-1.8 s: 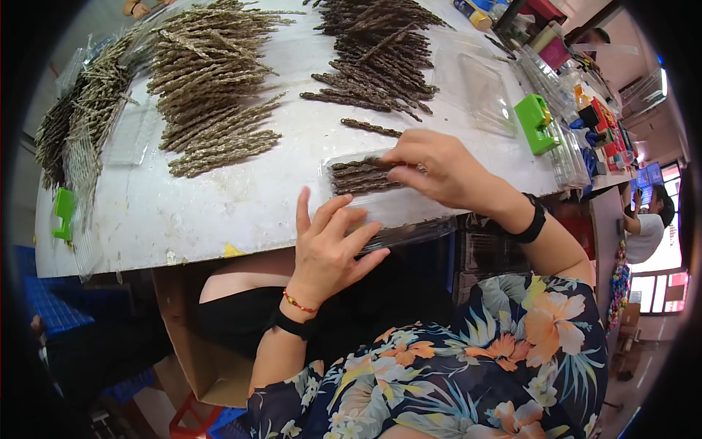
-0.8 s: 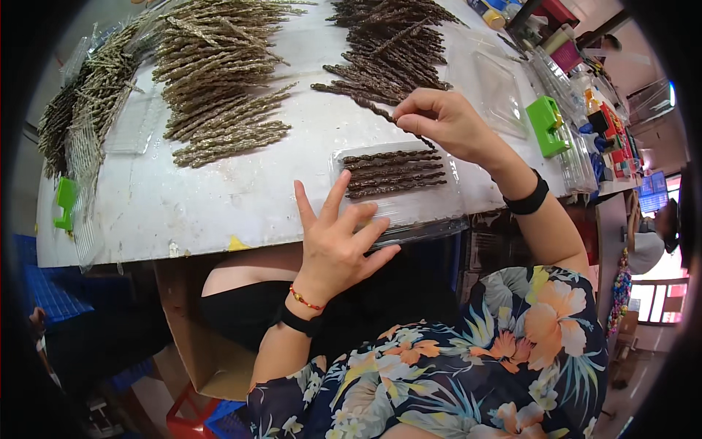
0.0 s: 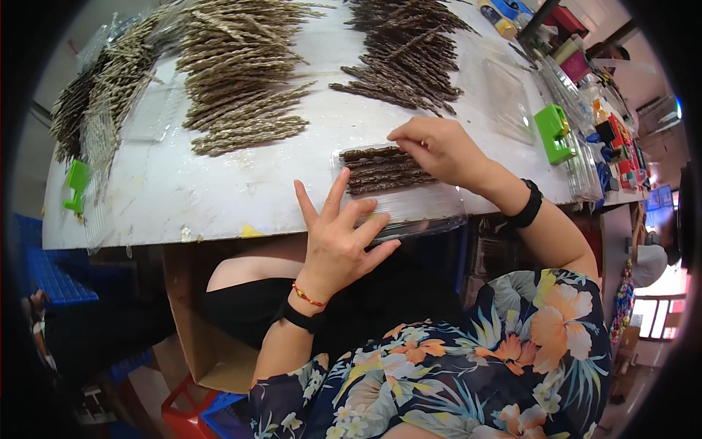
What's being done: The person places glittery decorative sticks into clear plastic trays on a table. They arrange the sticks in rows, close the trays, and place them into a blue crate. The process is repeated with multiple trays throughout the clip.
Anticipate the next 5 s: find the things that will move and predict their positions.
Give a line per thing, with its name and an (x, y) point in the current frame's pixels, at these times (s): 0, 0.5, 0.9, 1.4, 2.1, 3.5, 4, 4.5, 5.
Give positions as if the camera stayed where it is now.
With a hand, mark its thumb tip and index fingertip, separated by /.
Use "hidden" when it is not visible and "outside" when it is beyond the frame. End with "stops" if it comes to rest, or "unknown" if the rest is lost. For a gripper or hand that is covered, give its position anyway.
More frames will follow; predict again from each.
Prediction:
dark brown twisted stick: (384, 151) (350, 142) stops
bunch of gold glitter sticks: (250, 135) (235, 136) (239, 149) (264, 141) stops
gold glitter stick: hidden hidden hidden hidden (326, 145) (360, 187) stops
gold glitter stick: hidden hidden hidden hidden hidden (280, 122) (361, 183) (359, 198) (364, 195)
left hand: (391, 242)/(383, 223) (369, 232)/(359, 216) (372, 235)/(360, 218) (361, 234)/(357, 217) (355, 233)/(347, 214) (355, 232)/(346, 215) (356, 237)/(347, 217) (353, 237)/(343, 219) (353, 234)/(341, 216)
right hand: (399, 143)/(393, 136) (278, 130)/(270, 113) (287, 144)/(261, 134) (292, 116)/(290, 108) (357, 153)/(351, 145) (313, 105)/(314, 105) (417, 170)/(417, 165) (402, 181)/(405, 179) (336, 116)/(339, 113)

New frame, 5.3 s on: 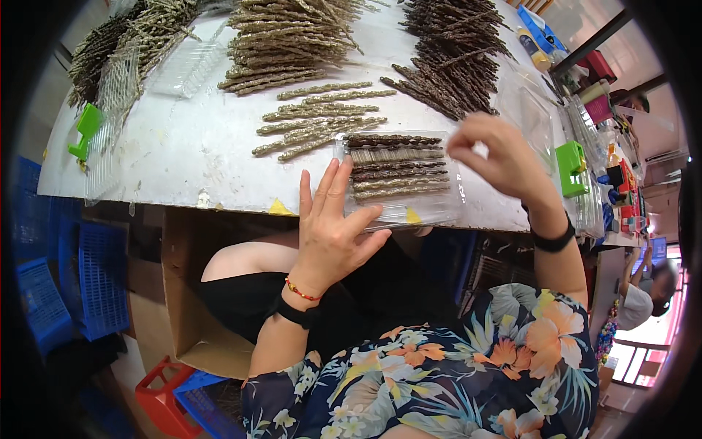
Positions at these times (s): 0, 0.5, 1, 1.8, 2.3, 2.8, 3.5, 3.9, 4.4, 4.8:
gold glitter stick: (399, 155) (401, 198) (409, 198) stops
gold glitter stick: hidden hidden (325, 138) (409, 206) stops
gold glitter stick: hidden hidden hidden hidden hidden (324, 124) (405, 214) (402, 218) (411, 215) (411, 215)
gold glitter stick: hidden hidden hidden (304, 142) (304, 142) (304, 142) (304, 142) (304, 142) (306, 141) (353, 93)
left hand: (381, 232)/(376, 212) (381, 232)/(376, 211) (382, 227)/(361, 198) stops
right hand: (455, 150)/(457, 149) (445, 195)/(448, 193) (372, 123)/(371, 117) (462, 204)/(465, 196) (451, 205)/(455, 202) (366, 107)/(364, 105) (454, 213)/(454, 206) (444, 208)/(448, 203) (363, 130)/(361, 124) (363, 113)/(366, 103)

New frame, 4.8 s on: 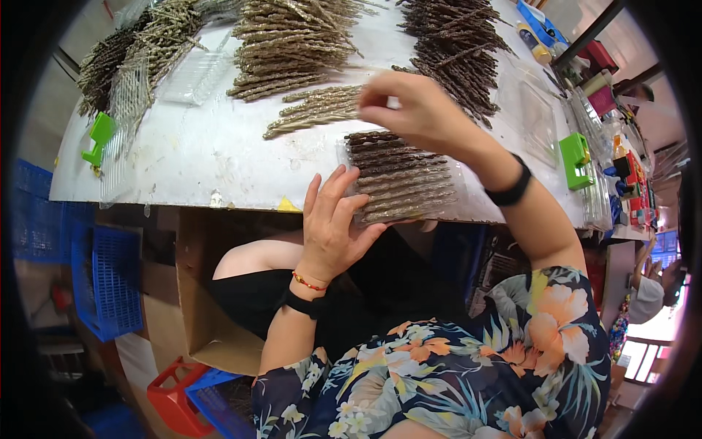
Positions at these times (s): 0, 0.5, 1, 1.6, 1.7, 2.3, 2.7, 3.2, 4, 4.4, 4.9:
clear plastic tray: (401, 177) (401, 177) (401, 177) (401, 177) (401, 177) (401, 177) (405, 174) (405, 173) (406, 173) (416, 175) (452, 173)
gold glitter stick: (353, 97) (401, 206) (397, 211) (315, 122) stops
gold glitter stick: hidden (319, 119) (319, 119) (319, 119) (319, 119) (343, 108) (415, 207) (414, 215) (399, 218) stops
clear plastic lid: (540, 125) (540, 125) (540, 125) (540, 125) (540, 125) (540, 125) (540, 125) (540, 125) (545, 117) (549, 125) (589, 133)
left hand: (384, 224)/(363, 198) (384, 224)/(369, 198) (381, 224)/(372, 200) (386, 223)/(370, 198) (388, 223)/(371, 197) (383, 225)/(372, 195) (382, 225)/(363, 196) (382, 224)/(375, 197) (369, 222)/(370, 201) (376, 225)/(380, 203) (480, 215)/(488, 184)
right hand: (364, 115)/(366, 106) (438, 207)/(439, 199) (435, 207)/(436, 204) (358, 98)/(358, 98) (380, 107)/(380, 103) (399, 118)/(400, 112) (463, 203)/(464, 195) (463, 198)/(465, 191) (530, 147)/(531, 139) (540, 152)/(544, 149) (575, 168)/(585, 168)

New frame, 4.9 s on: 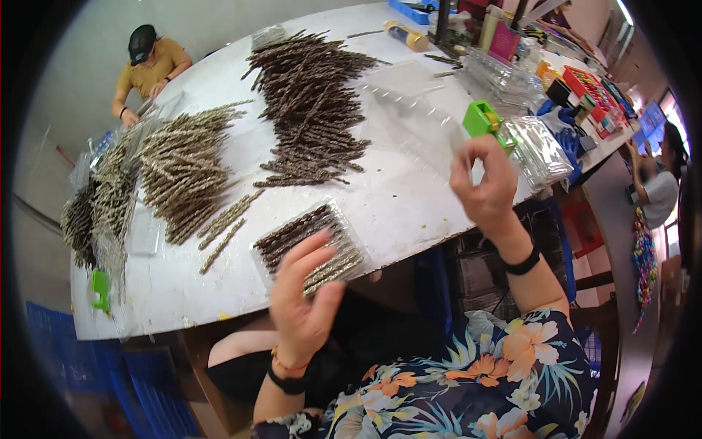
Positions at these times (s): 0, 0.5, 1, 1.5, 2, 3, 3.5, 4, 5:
clear plastic tray: (309, 250) (309, 250) (309, 250) (309, 250) (309, 250) (309, 250) (309, 250) (311, 251) (368, 268)
dark brown twisted stick: (292, 224) (292, 224) (292, 224) (292, 224) (292, 224) (292, 224) (292, 224) (292, 224) (339, 227)
gold glitter stick: (313, 252) (313, 252) (313, 252) (313, 252) (313, 252) (313, 252) (313, 252) (313, 252) (365, 268)
gold glitter stick: (318, 259) (318, 259) (318, 259) (318, 259) (318, 259) (318, 259) (318, 259) (318, 259) (370, 275)
gold glitter stick: (322, 266) (322, 266) (322, 266) (322, 266) (322, 266) (322, 266) (322, 266) (322, 266) (375, 281)
gold glitter stick: (326, 272) (326, 272) (326, 272) (326, 272) (326, 272) (326, 272) (326, 272) (326, 272) (381, 288)
gold glitter stick: (328, 279) (328, 279) (328, 279) (328, 279) (328, 279) (328, 279) (328, 279) (328, 279) (385, 295)
gold glitter stick: (319, 287) (319, 287) (319, 287) (319, 287) (319, 287) (319, 287) (319, 287) (319, 287) (390, 302)
clear plastic lid: (417, 126) (378, 190) (393, 189) (371, 184) (353, 204) (324, 268) (295, 251) (309, 246) (367, 266)
clear plastic lid: (417, 124) (355, 193) (354, 197) (342, 187) (328, 200) (420, 122) stops
left hand: (336, 280)/(331, 251) (400, 229)/(401, 219) (403, 235)/(409, 231) (397, 230)/(400, 225) (394, 232)/(399, 231) (218, 297)/(233, 307) (220, 272)/(215, 254) (302, 264)/(280, 238) (330, 259)/(318, 229)
right hand: (452, 160)/(462, 154) (406, 229)/(420, 218) (411, 243)/(421, 224) (404, 246)/(411, 219) (404, 243)/(404, 225) (423, 180)/(422, 154) (317, 224)/(321, 192) (355, 216)/(354, 189) (386, 228)/(372, 210)

